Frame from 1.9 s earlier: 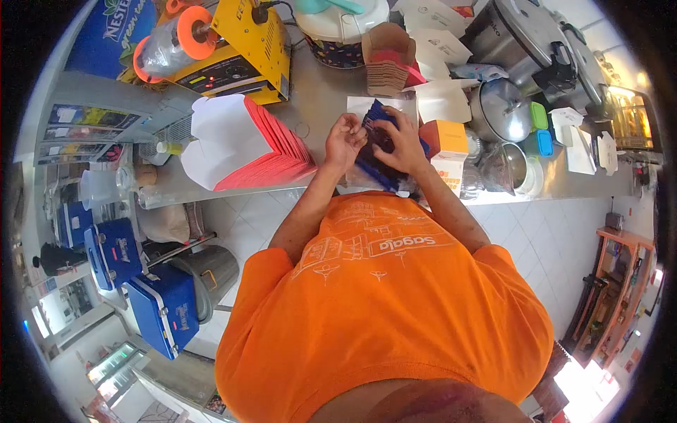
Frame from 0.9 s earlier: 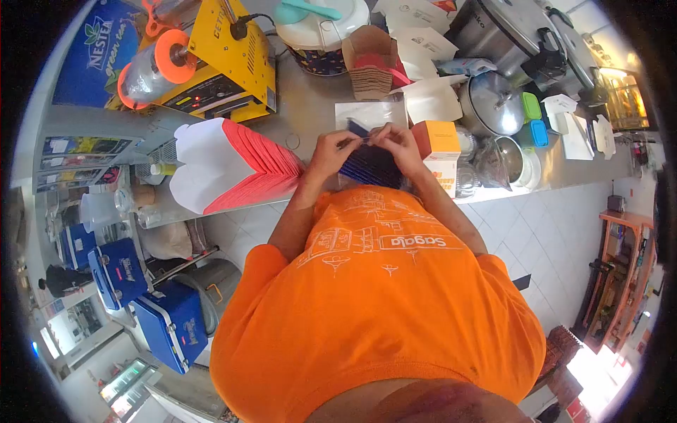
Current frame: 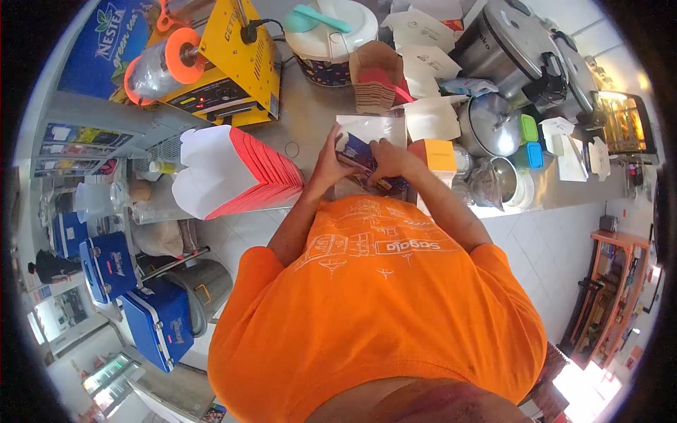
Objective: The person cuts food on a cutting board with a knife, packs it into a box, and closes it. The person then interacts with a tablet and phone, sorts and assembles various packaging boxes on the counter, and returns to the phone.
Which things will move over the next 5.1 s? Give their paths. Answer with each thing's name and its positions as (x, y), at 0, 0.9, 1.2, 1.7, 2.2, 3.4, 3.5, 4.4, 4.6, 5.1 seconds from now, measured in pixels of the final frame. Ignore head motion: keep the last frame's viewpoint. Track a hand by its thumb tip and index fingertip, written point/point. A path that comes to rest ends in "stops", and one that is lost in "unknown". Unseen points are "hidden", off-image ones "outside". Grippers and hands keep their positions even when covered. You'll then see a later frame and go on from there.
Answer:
stack of flat blue printed cartons: (368, 164) (378, 172) (376, 174) (392, 186) (412, 210) (424, 214) (422, 200) (422, 195) (413, 166) (404, 168)
thin rubber band: hidden hidden hidden hidden hidden (456, 226) (434, 221) (428, 221) (418, 180) hidden
left hand: (364, 169)/(342, 126) (355, 179)/(360, 168) (359, 180)/(353, 154) (350, 183)/(368, 166) (373, 210)/(392, 177) (394, 241)/(403, 181) (392, 224)/(394, 162) (385, 213)/(376, 169) (386, 197)/(341, 125) (366, 202)/(282, 117)
right hand: (367, 177)/(374, 149) (468, 108)/(446, 98) (417, 148)/(426, 123) (414, 137)/(407, 122) (365, 116)/(353, 120) (471, 323)/(412, 177) (457, 338)/(410, 175) (493, 331)/(419, 174) (522, 289)/(419, 77) (501, 252)/(607, 137)

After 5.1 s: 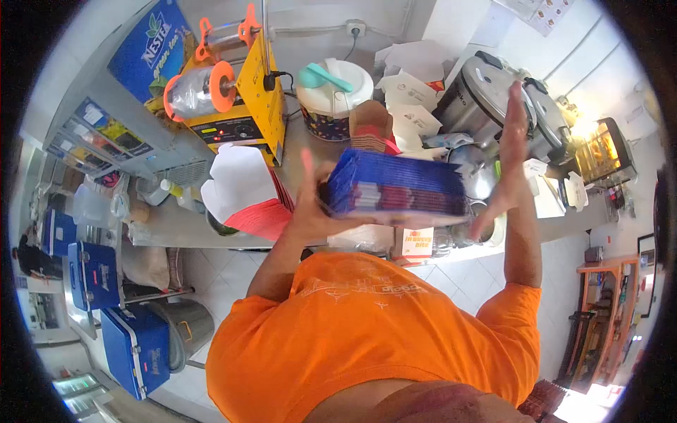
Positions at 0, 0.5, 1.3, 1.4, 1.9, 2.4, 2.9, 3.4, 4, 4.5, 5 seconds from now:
stack of flat blue printed cartons: (394, 188) (393, 168) (366, 182) (366, 193) (356, 198) (358, 199) (365, 201) (360, 206) (367, 204) (373, 204) (399, 194)
left hand: (364, 215)/(304, 147) (377, 194)/(305, 124) (355, 191)/(326, 156) (345, 198)/(326, 169) (329, 235)/(328, 228) (318, 256)/(319, 254) (373, 238)/(360, 191) (375, 239)/(361, 193) (391, 207)/(379, 183) (403, 192)/(399, 169) (441, 145)/(423, 139)
right hand: (471, 231)/(514, 120) (482, 174)/(477, 122) (396, 181)/(398, 158) (390, 184)/(390, 174) (362, 210)/(369, 181) (358, 207)/(372, 177) (356, 206)/(380, 175) (423, 165)/(429, 148) (450, 161)/(458, 144) (458, 172)/(462, 148) (480, 99)/(492, 84)

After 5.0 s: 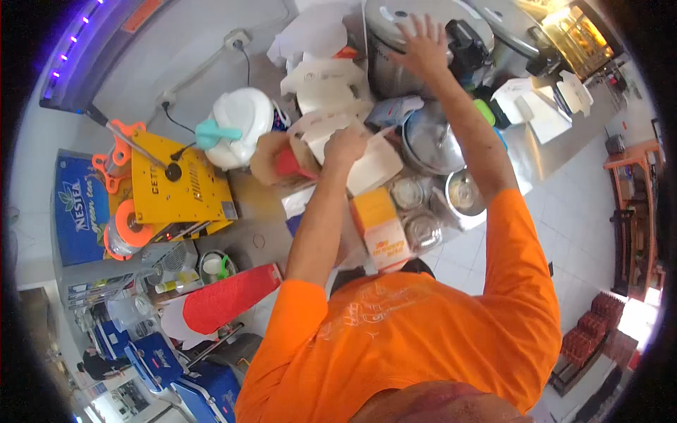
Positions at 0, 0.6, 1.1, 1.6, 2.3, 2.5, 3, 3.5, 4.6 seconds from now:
blue printed plastic pouch: (394, 111) (389, 112) (398, 88) (436, 116) (430, 138) (426, 137) (407, 143) (411, 145) (438, 121)
white and red open boxes: (312, 37) (312, 37) (312, 37) (312, 37) (309, 40) (313, 40) (308, 54) (317, 56) (314, 46)
stack of open white boxes: (323, 85) (323, 85) (332, 82) (330, 92) (337, 86) (337, 86) (337, 86) (337, 86) (339, 77)
left hand: (369, 136)/(348, 135) (382, 138)/(372, 118) (336, 82)/(325, 87) (308, 107)/(305, 109) (313, 64)/(303, 63) (292, 56)/(285, 55) (292, 70)/(284, 67) (296, 68)/(287, 68) (362, 85)/(357, 75)
right hand: (394, 51)/(400, 22) (411, 115)/(399, 107) (419, 84)/(418, 75) (467, 109)/(465, 98) (465, 130)/(462, 117) (460, 129)/(457, 116) (442, 134)/(437, 120) (446, 135)/(441, 123) (466, 117)/(465, 108)

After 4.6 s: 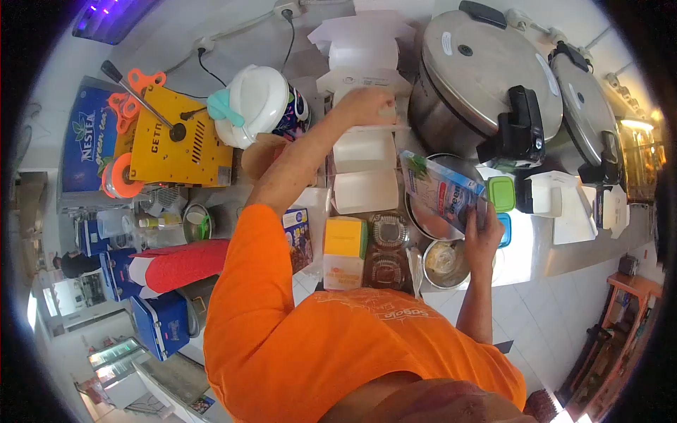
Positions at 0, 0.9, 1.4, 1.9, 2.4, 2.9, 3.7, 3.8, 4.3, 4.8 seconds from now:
stack of flat blue printed cartons: (296, 239) (296, 239) (296, 239) (296, 239) (296, 239) (299, 243) (410, 97) (407, 98) (406, 117) (377, 112)
blue printed plastic pouch: (444, 191) (441, 230) (335, 266) (315, 279) (246, 334) (261, 317) (315, 304) (317, 303) (328, 289) (316, 288)
stack of brown paper trays: (264, 157) (276, 169) stops
stack of open white boxes: (365, 95) (351, 95) stops
left hand: (384, 115)/(386, 101) (258, 157)/(240, 157) (253, 208)/(251, 203) (285, 256)/(276, 247) (233, 332)/(234, 320) (248, 325)/(248, 313) (292, 313)/(292, 298) (296, 312)/(296, 298) (308, 300)/(309, 286) (302, 298)/(302, 286)
right hand: (472, 209)/(477, 198) (474, 256)/(479, 244) (367, 281)/(376, 272) (337, 300)/(345, 292) (228, 316)/(231, 280) (280, 267)/(277, 233) (399, 141)/(409, 101) (398, 142)/(400, 110) (392, 132)/(406, 106) (374, 139)/(385, 109)

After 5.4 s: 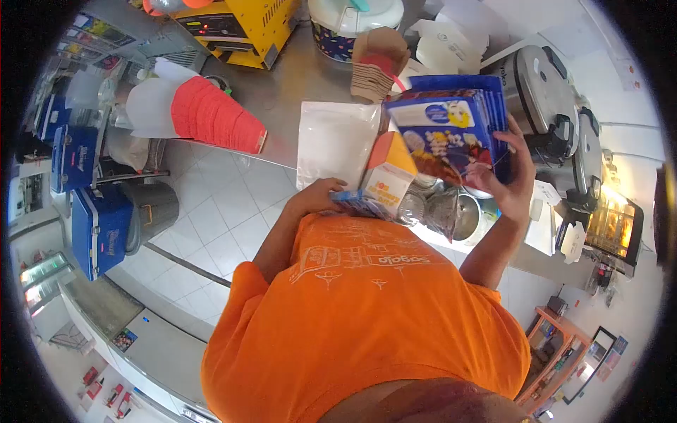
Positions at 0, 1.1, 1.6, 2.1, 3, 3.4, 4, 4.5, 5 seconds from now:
stack of flat blue printed cartons: (450, 129) (334, 145) stops
tall stack of red takeout boxes: (201, 112) (201, 112) (233, 57) (248, 31) (399, 70) (401, 76) stops
blue printed plastic pouch: (360, 203) (287, 167) (372, 176) (372, 180) (427, 171) (438, 162) (454, 108) (414, 114) (412, 119)
left hand: (340, 212)/(344, 192) (261, 188)/(243, 162) (271, 104)/(222, 92) (297, 78)/(244, 69) (402, 118)/(358, 90) (307, 116)/(289, 112) (311, 104)/(310, 101) (317, 122)/(317, 120) (229, 121)/(226, 125)
right hand: (477, 163)/(490, 131) (298, 186)/(295, 157) (373, 194)/(384, 178) (377, 197)/(388, 182) (431, 182)/(440, 175) (444, 170)/(452, 164) (439, 110)/(464, 115) (396, 123)/(417, 117) (406, 142)/(436, 127)

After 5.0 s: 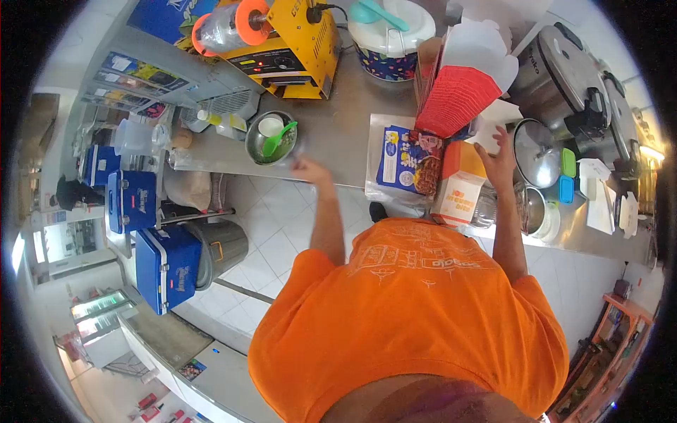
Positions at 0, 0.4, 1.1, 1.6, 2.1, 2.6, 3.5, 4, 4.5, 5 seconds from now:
metal bowl with green scoop: (272, 137) (311, 137) (366, 114) (366, 114) (366, 114) hidden hidden hidden hidden hidden
open white takeout box with dark sides: (590, 178) (590, 178) (590, 178) (590, 178) (590, 178) (590, 178) (609, 185) (633, 212) (636, 222) (645, 235)
open white takeout box with dark sides: (628, 215) (628, 215) (628, 215) (628, 215) (628, 215) (628, 215) (631, 219) (637, 222) (640, 226) (646, 235)
open white takeout box with dark sides: hidden hidden hidden hidden (638, 225) (638, 225) (638, 225) (643, 226) (645, 228) (650, 237)
left hand: (301, 152)/(298, 156) (306, 160)/(300, 153) (367, 154)/(358, 149) (510, 298)/(525, 279) (542, 248)/(535, 253) (594, 211)/(590, 211) (607, 208)/(606, 204) (629, 227)/(627, 220) (633, 229)/(630, 219) (639, 256)/(640, 250)
right hand: (474, 147)/(496, 128) (473, 177)/(482, 170) (465, 229)/(463, 222) (554, 315)/(544, 298) (575, 301)/(567, 298) (591, 320)/(582, 317) (630, 228)/(621, 233) (637, 228)/(637, 227) (638, 229)/(637, 227) (626, 274)/(626, 272)

